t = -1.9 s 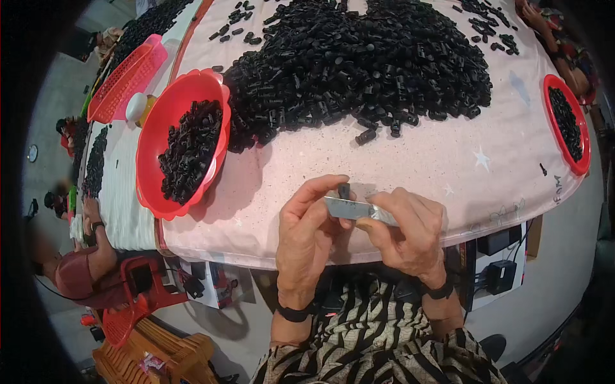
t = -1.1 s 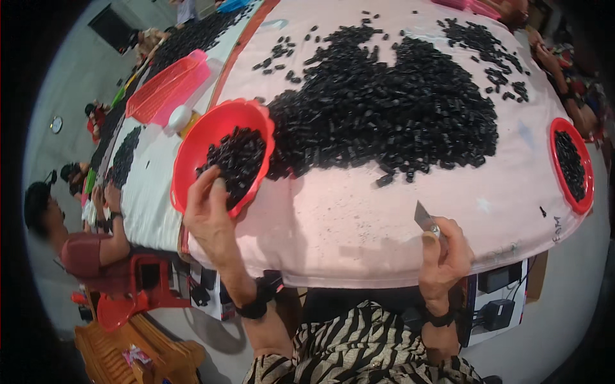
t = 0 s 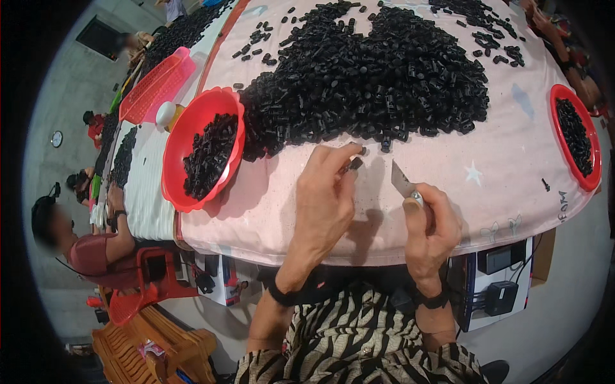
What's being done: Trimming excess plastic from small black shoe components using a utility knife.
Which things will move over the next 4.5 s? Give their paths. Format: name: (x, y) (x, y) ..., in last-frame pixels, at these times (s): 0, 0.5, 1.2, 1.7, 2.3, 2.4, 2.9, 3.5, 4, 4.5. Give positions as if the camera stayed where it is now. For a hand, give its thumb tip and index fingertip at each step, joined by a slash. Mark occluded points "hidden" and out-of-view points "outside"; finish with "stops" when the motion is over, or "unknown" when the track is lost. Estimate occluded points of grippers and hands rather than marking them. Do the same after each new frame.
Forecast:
utility knife with taped handle: (408, 189) (384, 193) (380, 182) (343, 204) (345, 203) (346, 202) (343, 199) (338, 206) (342, 204) (345, 203)
small black plastic shoe component: (354, 164) (322, 191) (323, 186) (327, 182) (329, 185) (329, 184) (325, 182) (326, 188) (330, 187) (336, 188)
left hand: (350, 176)/(357, 151) (313, 198)/(324, 174) (321, 191)/(329, 175) (315, 187)/(327, 165) (314, 191)/(328, 173) (315, 192)/(329, 173) (312, 190)/(324, 173) (312, 191)/(326, 173) (317, 191)/(330, 174) (326, 197)/(336, 177)
right hand: (402, 200)/(416, 190) (382, 203)/(394, 183) (374, 192)/(386, 173) (344, 214)/(350, 191) (342, 214)/(356, 193) (345, 214)/(357, 193) (348, 215)/(355, 187) (345, 222)/(355, 197) (348, 217)/(360, 197) (350, 216)/(360, 195)

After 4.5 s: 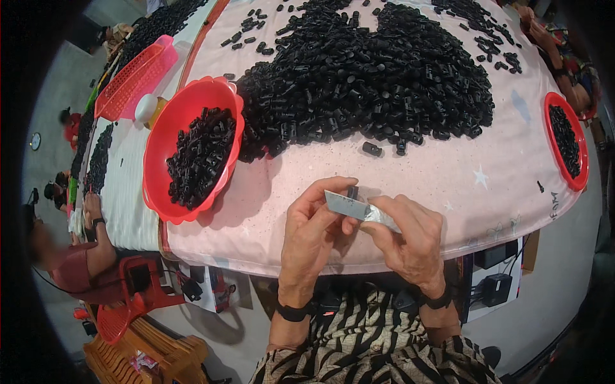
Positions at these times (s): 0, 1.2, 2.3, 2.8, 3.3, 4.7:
utility knife with taped handle: (361, 210) (355, 212) (388, 188) (388, 189) (386, 190) (387, 195)
small black plastic shoe component: (352, 194) (346, 196) (341, 205) (342, 203) (341, 203) (220, 174)
left hand: (340, 204)/(349, 182) (336, 203)/(343, 182) (332, 204)/(339, 187) (328, 194)/(341, 185) (328, 197)/(342, 184) (218, 181)/(214, 162)
right hand: (367, 223)/(377, 202) (364, 224)/(377, 206) (390, 203)/(401, 186) (390, 204)/(400, 189) stops

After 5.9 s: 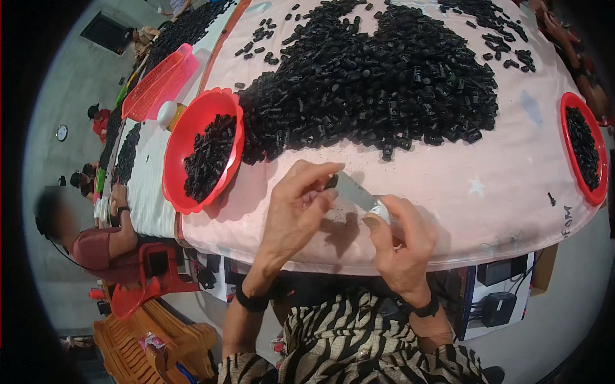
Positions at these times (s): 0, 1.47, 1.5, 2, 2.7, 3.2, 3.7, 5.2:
utility knife with taped handle: (366, 201) (331, 220) (332, 220) (332, 217) (333, 213) (361, 200) (357, 205) (361, 202)
small black plastic shoe component: (332, 181) (322, 197) (321, 198) (323, 200) (325, 199) (316, 203) (317, 203) (312, 201)
left hand: (328, 203)/(337, 172) (309, 196)/(322, 179) (307, 197)/(322, 181) (308, 200)/(325, 186) (311, 205)/(328, 192) (303, 200)/(319, 183) (310, 206)/(319, 186) (304, 197)/(318, 180)
right hand: (367, 216)/(380, 200) (339, 230)/(347, 214) (339, 230)/(348, 214) (339, 229)/(347, 211) (340, 225)/(347, 206) (362, 216)/(375, 199) stops

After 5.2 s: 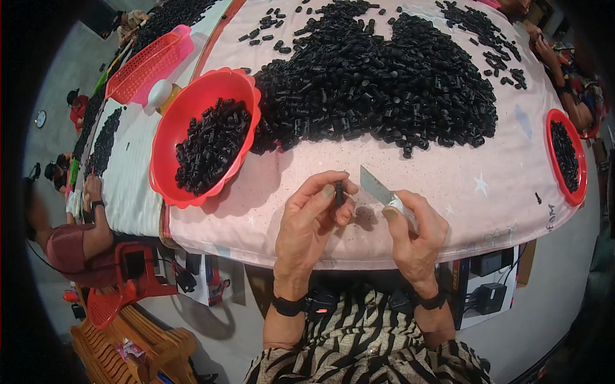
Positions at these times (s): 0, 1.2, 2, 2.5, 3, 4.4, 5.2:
utility knife with taped handle: (386, 196) (382, 197) (380, 197) (414, 189) (413, 189) (413, 186) (392, 184)
small black plastic shoe component: hidden hidden hidden (377, 168) (365, 169) (354, 198) (348, 184)
left hand: (329, 190)/(342, 173) (217, 147)/(217, 132) (310, 158)/(309, 120) (323, 189)/(322, 167) (364, 173)/(361, 158) (350, 208)/(351, 179) (340, 187)/(347, 169)
right hand: (386, 210)/(395, 196) (385, 210)/(395, 195) (381, 213)/(393, 198) (412, 206)/(417, 195) (411, 205)/(416, 194) (404, 207)/(419, 186) (393, 202)/(397, 186)

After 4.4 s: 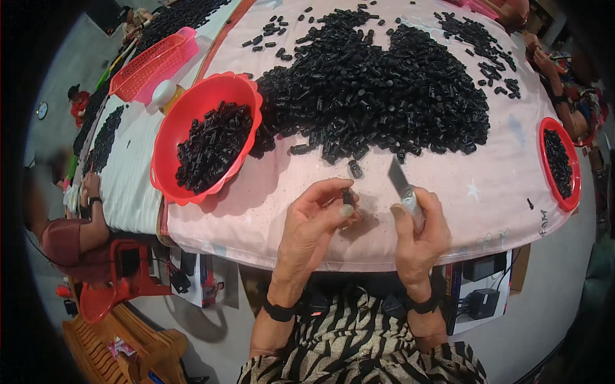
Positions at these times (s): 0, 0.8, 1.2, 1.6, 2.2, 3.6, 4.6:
utility knife with taped handle: (405, 190) (384, 187) (376, 190) (369, 194) (351, 208) (349, 206) (380, 194)
small black plastic shoe component: (348, 199) (342, 186) (344, 188) (341, 187) (345, 186) (345, 186) (344, 192)
left hand: (345, 209)/(346, 183) (335, 189)/(342, 173) (329, 187)/(341, 172) (327, 190)/(336, 170) (327, 189)/(342, 177) stops
right hand: (396, 210)/(411, 190) (385, 205)/(390, 189) (379, 206)/(386, 190) (374, 208)/(381, 193) (359, 220)/(366, 204) (355, 220)/(368, 205) (384, 208)/(389, 196)

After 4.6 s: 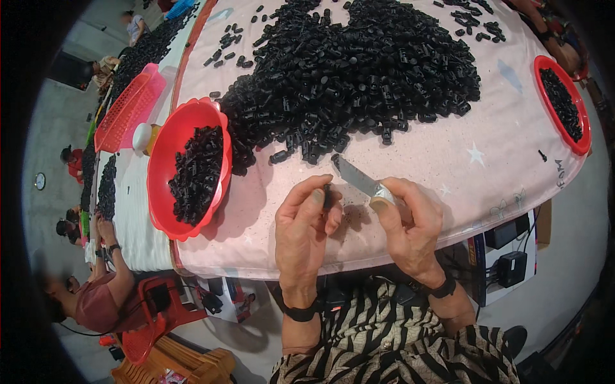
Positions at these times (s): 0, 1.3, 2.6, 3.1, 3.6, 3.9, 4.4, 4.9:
left hand: (314, 195)/(324, 176) (273, 177)/(271, 161) (321, 209)/(314, 181) (329, 214)/(319, 187) (315, 194)/(319, 179) (301, 189)/(315, 179) (315, 201)/(318, 180) (305, 198)/(308, 175)

